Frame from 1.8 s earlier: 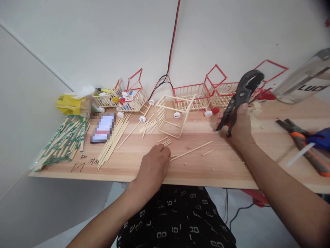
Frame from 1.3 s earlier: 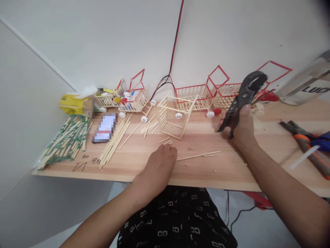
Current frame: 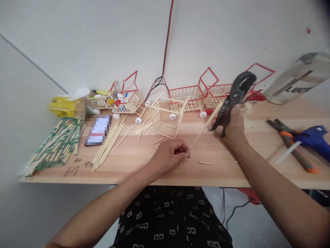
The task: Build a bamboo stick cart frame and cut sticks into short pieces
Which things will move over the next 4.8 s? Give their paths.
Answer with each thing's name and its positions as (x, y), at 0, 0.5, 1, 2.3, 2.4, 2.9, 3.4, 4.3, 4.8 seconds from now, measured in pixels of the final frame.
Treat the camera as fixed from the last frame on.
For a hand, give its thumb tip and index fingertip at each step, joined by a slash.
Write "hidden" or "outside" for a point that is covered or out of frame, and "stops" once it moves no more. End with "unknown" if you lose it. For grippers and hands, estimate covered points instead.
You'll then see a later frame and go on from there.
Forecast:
black cutting pliers: (234, 100) (235, 99) (236, 100) (208, 142) (212, 141) (211, 135) (214, 131) (221, 122) (222, 146)
long bamboo stick: (204, 128) (201, 128) (195, 118) (218, 124) (222, 121) (218, 115) (217, 118) (208, 135) (213, 125)
left hand: (189, 156)/(189, 157) (188, 151)/(190, 151) (202, 151)/(198, 149) (203, 143)/(201, 146) (203, 142)/(201, 145) (205, 143)/(205, 145) (207, 149)/(209, 149) (214, 143)/(209, 148) (218, 150)/(212, 150)

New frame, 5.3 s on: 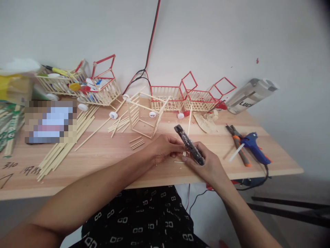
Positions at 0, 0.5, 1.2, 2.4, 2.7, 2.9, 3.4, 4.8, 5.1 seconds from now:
black cutting pliers: (190, 145) (189, 144) (208, 157) (203, 156) (202, 156) (201, 156) (197, 155) (213, 113) (217, 109)
long bamboo stick: (189, 129) (189, 127) (199, 126) (197, 133) (196, 134) (194, 134) stops
left hand: (191, 150)/(186, 151) (191, 149)/(187, 150) (191, 152)/(190, 153) (190, 154)/(190, 155) (187, 155)/(188, 156) (186, 155)/(187, 156) (180, 156)/(183, 159) (137, 141)/(137, 146) (137, 141)/(138, 144)
right hand: (184, 157)/(188, 153) (185, 155)/(189, 154) (215, 166)/(204, 160) (206, 165)/(210, 173) (204, 163)/(208, 172) (202, 162)/(209, 173) (198, 160)/(211, 173) (207, 114)/(200, 121) (211, 110)/(201, 114)

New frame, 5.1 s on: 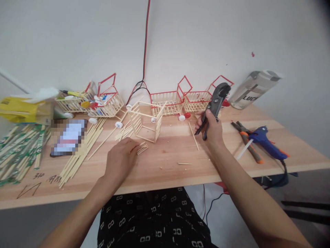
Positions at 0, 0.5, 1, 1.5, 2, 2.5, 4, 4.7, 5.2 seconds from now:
black cutting pliers: (213, 108) (236, 109) (241, 110) (241, 109) (210, 111) (207, 113) (204, 115) (198, 117) (197, 116)
long bamboo stick: (193, 135) (195, 131) (204, 135) (196, 132) (194, 123) (195, 122) (193, 122) (189, 125) (189, 121)
left hand: (140, 146)/(142, 149) (201, 141)/(196, 140) (192, 134)/(193, 136) (184, 135)/(185, 138) (191, 129)/(187, 131) (189, 134)/(193, 135) (189, 135)/(192, 136) (185, 130)/(186, 134) (188, 133)/(187, 135)
right hand: (207, 109)/(199, 115) (230, 109)/(218, 112) (232, 109)/(220, 114) (225, 111)/(217, 116) (199, 118)/(200, 126) (194, 119)/(195, 129) (192, 123)/(193, 130) (187, 126)/(190, 133) (189, 125)/(191, 133)

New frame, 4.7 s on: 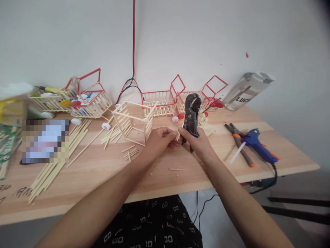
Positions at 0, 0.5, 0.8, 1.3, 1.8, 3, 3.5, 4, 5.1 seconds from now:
black cutting pliers: (191, 119) (190, 118) (212, 138) (210, 155) (211, 155) (206, 153) (199, 153) (196, 152) (191, 148)
long bamboo stick: (181, 128) (182, 124) (188, 116) (198, 130) (199, 131) (198, 132) (193, 133) (191, 132) (184, 134)
short bamboo piece: (177, 136) (178, 133) (180, 134) (189, 144) (190, 144) (188, 144) (183, 146) (182, 146) (179, 144)
left hand: (177, 133)/(179, 137) (180, 136)/(180, 139) (182, 136)/(180, 140) (194, 151)/(191, 155) (194, 152)/(191, 156) (187, 150)/(186, 155) (181, 152)/(182, 157) (178, 152)/(180, 156) (176, 150)/(178, 155)
right hand: (179, 129)/(183, 137) (181, 128)/(183, 136) (210, 142)/(203, 150) (212, 158)/(208, 170) (212, 158)/(212, 172) (206, 160)/(213, 171) (199, 158)/(212, 171) (195, 156)/(209, 170) (192, 152)/(206, 167)

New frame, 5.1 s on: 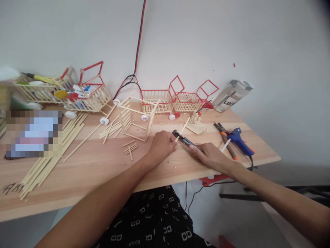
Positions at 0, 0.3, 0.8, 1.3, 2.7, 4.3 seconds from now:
black cutting pliers: (188, 143) (187, 143) (187, 143) (186, 140) (205, 107) hidden
long bamboo stick: (183, 130) (182, 129) (181, 129) (180, 127) (169, 127) (169, 127)
left hand: (174, 144)/(176, 149) (174, 145)/(176, 148) (174, 145)/(176, 148) (174, 143)/(176, 145) (141, 152)/(141, 156) (129, 154)/(129, 159)
right hand: (189, 146)/(200, 159) (188, 147)/(200, 159) (188, 147)/(200, 159) (187, 143)/(199, 156) (215, 108)/(193, 114) unknown

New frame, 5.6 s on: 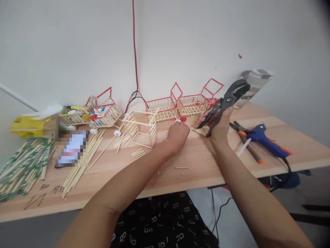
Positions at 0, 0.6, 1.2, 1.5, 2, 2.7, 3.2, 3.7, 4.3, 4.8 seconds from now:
black cutting pliers: (222, 107) (194, 132) (205, 124) (189, 129) (188, 131) (189, 131) (187, 134) (189, 134) (188, 133) (184, 135)
long bamboo stick: (193, 129) (183, 142) (187, 137) (175, 143) (175, 142) (174, 140) (174, 142) (174, 144) (176, 142) (172, 145)
short bamboo piece: hidden hidden (177, 142) (172, 145) (172, 147) (171, 148) (171, 146) (171, 149) (174, 147) (170, 149)
left hand: (182, 130)/(183, 131) (188, 156)/(192, 154) (178, 146)/(179, 151) (174, 148)/(176, 155) (174, 151)/(176, 157) (173, 149)/(173, 155) (174, 149)/(173, 158) (174, 146)/(175, 159) (175, 153)/(177, 158) (172, 151)/(172, 152)
right hand: (232, 107)/(206, 115) (190, 134)/(187, 143) (186, 133)/(187, 139) (175, 139)/(178, 149) (175, 139)/(178, 149) (174, 139)/(179, 147) (176, 140)/(178, 151) (175, 141)/(178, 151) (175, 140)/(179, 148) (172, 144)/(176, 151)

